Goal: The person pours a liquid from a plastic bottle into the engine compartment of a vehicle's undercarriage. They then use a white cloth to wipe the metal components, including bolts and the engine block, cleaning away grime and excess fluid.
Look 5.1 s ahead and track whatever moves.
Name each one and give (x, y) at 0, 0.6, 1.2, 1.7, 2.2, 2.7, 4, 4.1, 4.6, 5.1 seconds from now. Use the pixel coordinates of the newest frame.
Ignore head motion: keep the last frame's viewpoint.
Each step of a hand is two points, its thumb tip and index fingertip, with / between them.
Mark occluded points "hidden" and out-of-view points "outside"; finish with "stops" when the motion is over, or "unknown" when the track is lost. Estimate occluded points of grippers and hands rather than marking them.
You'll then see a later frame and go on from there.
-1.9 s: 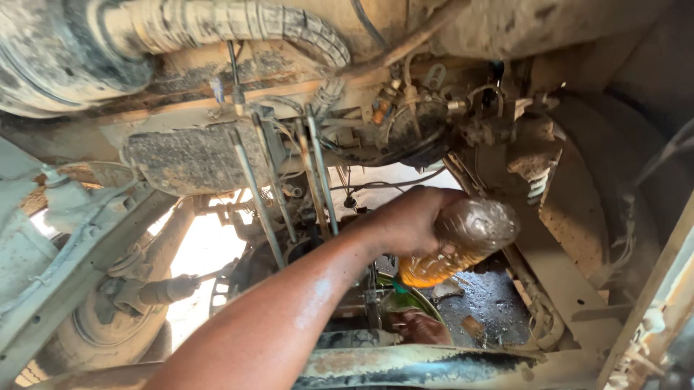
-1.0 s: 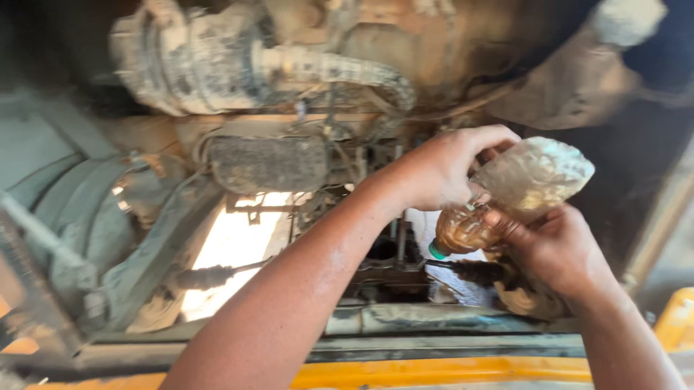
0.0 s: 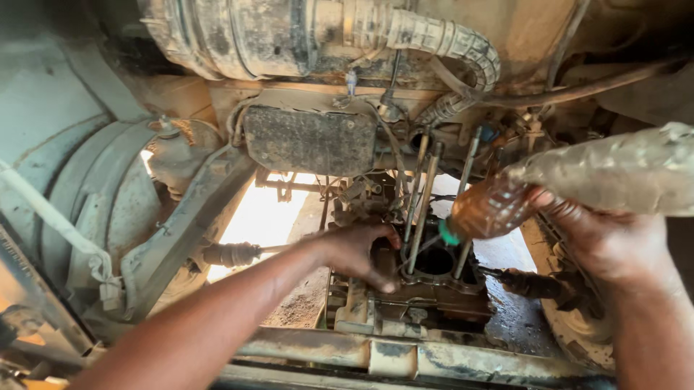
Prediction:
clear plastic bottle with green cap: (580, 182) (575, 178) (595, 168) (630, 155) (626, 154) (618, 155) (616, 151) (611, 155) (621, 152) (647, 148)
left hand: (385, 293)/(390, 251) (393, 297)/(399, 255) (406, 275)/(402, 246) (418, 237)/(415, 198) (431, 246)/(440, 223) (417, 247)/(425, 218) (438, 259)/(415, 232) (429, 251)/(405, 241) (430, 248)/(406, 236) (374, 269)/(396, 263)
right hand: (536, 203)/(535, 196) (562, 192)/(550, 179) (578, 179)/(566, 172) (629, 158)/(614, 155) (637, 149)/(626, 147) (602, 167)/(604, 157) (586, 172)/(595, 156) (581, 173)/(594, 157) (587, 166)/(596, 152) (607, 162)/(612, 150)

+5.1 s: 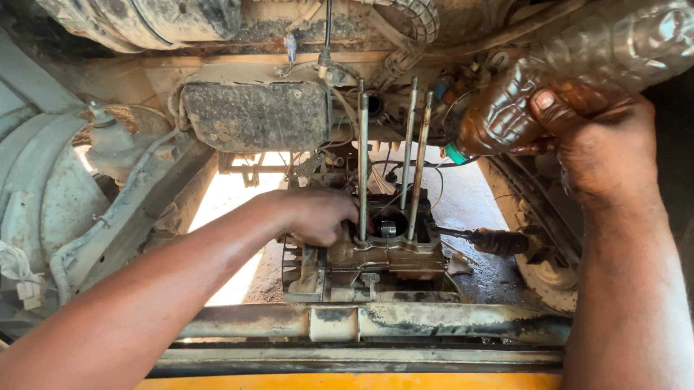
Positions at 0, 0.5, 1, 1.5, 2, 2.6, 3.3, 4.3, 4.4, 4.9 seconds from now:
clear plastic bottle with green cap: (575, 76) (555, 81) (546, 88) (562, 85) (659, 45) (670, 41) (655, 61) (658, 46) (642, 45) (607, 52)
left hand: (329, 236)/(354, 227) (366, 227)/(385, 230) (353, 230)/(376, 227) (356, 206)/(360, 175) (437, 99)/(449, 78) (435, 80)/(448, 94) (429, 152)/(430, 155) (360, 92)/(357, 66) (373, 81)/(379, 80) (375, 96)/(380, 97)
right hand: (538, 96)/(543, 83) (524, 100)/(527, 86) (516, 113)/(522, 98) (529, 105)/(534, 90) (655, 42)/(664, 35) (670, 43)/(671, 36) (606, 80)/(615, 60) (633, 49)/(654, 34) (625, 36)/(630, 35) (587, 56)/(595, 47)

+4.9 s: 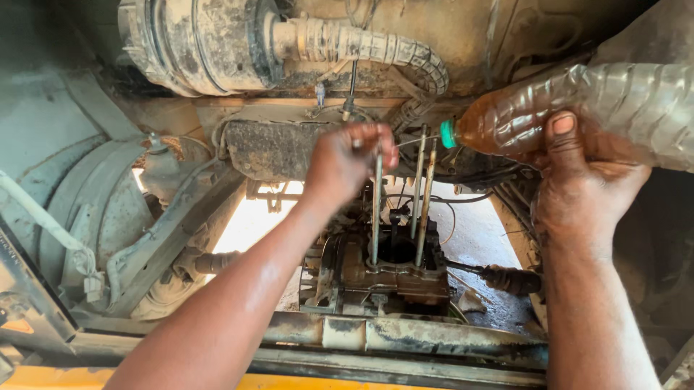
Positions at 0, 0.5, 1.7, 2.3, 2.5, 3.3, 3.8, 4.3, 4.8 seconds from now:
clear plastic bottle with green cap: (575, 114) (566, 120) (584, 109) (580, 103) (577, 106) (634, 112) (630, 105) (621, 112) (568, 128)
left hand: (391, 139)/(396, 140) (386, 192)/(384, 191) (374, 135)/(380, 126) (387, 125)/(394, 115) (395, 128)/(399, 123) (403, 115)/(422, 109) (385, 111)/(437, 118) (406, 147)/(427, 157) (361, 184)/(366, 200)
right hand: (558, 116)/(567, 109) (548, 121)/(556, 116) (577, 114)/(621, 92) (571, 110)/(631, 95) (571, 111)/(630, 106) (639, 115)/(668, 111) (636, 103)/(657, 94) (611, 113)/(650, 113) (537, 147)/(548, 132)

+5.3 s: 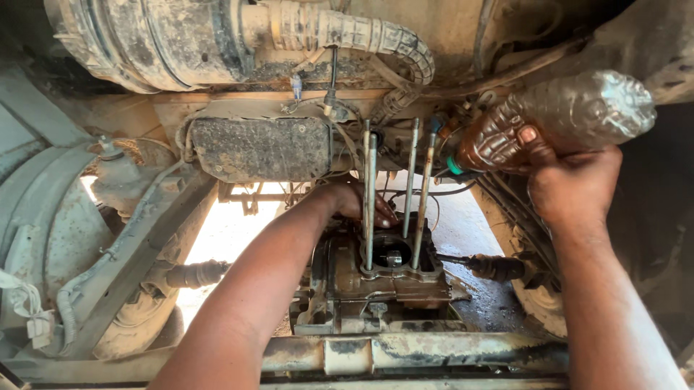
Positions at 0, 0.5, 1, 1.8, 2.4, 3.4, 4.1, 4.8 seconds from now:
clear plastic bottle with green cap: (553, 119) (532, 127) (526, 124) (516, 129) (514, 135) (502, 133) (498, 142) (500, 132)
left hand: (388, 224)/(394, 218) (387, 224)/(394, 218) (375, 222)/(383, 217) (372, 222)/(386, 217) (367, 221)/(384, 218) (366, 217)/(389, 213) (353, 237)/(359, 231) (363, 239)/(360, 227)
right hand: (524, 135)/(538, 122) (506, 144)/(515, 129) (498, 142)/(509, 128) (492, 150)/(507, 133) (488, 147)/(507, 132) (481, 147)/(496, 136) (477, 156)/(488, 142) (477, 148)/(495, 140)

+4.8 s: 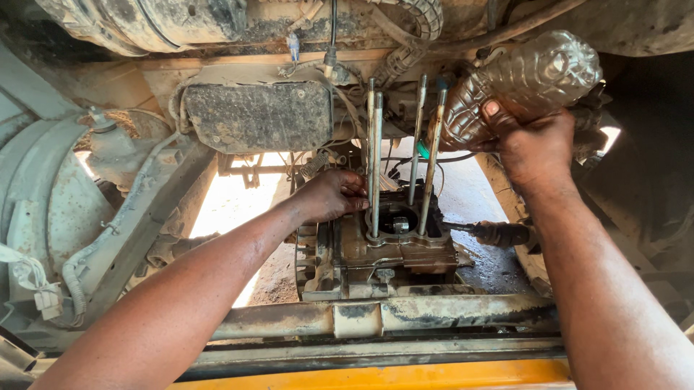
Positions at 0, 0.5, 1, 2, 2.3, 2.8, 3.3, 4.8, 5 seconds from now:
clear plastic bottle with green cap: (515, 89) (513, 89) (512, 94) (512, 95) (508, 90) (512, 93) (509, 90) (593, 202) (592, 203)
left hand: (367, 209)/(365, 197) (365, 212)/(365, 201) (334, 212)/(362, 208) (318, 216)/(353, 209) (310, 208)/(348, 201) (331, 201)/(359, 191) (355, 193)/(367, 194) (411, 268)/(453, 255) (454, 271)/(448, 262)
right hand: (489, 107)/(509, 98) (488, 108)/(502, 98) (486, 113)/(491, 105) (486, 111)/(495, 98) (484, 107)/(497, 97) (487, 105)/(492, 93) (481, 108)/(499, 93) (558, 212)/(569, 192) (560, 211)/(572, 189)

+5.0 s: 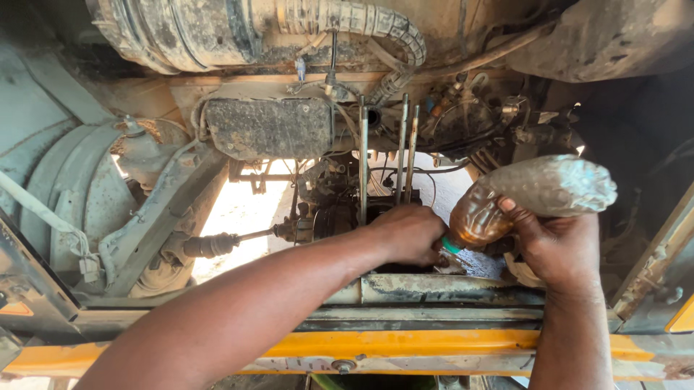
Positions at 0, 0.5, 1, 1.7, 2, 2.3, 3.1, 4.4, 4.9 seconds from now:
clear plastic bottle with green cap: (529, 197) (549, 190) (540, 192) (540, 189) (538, 187) (536, 187) (534, 182) (484, 143) (477, 142)
left hand: (428, 258)/(424, 251) (430, 261)/(459, 258) (409, 269)/(443, 253) (348, 251)/(364, 245) (378, 256)/(370, 249) (370, 258)/(362, 252) (350, 267)/(352, 250) (337, 216)/(338, 197) (336, 215)/(339, 199)
right hand: (505, 203)/(515, 187) (522, 191)/(539, 178) (513, 196)/(527, 183) (510, 191)/(528, 172) (506, 191)/(518, 175) (505, 192)/(517, 175) (507, 183)/(525, 166) (472, 155)/(479, 138) (463, 156)/(464, 143)

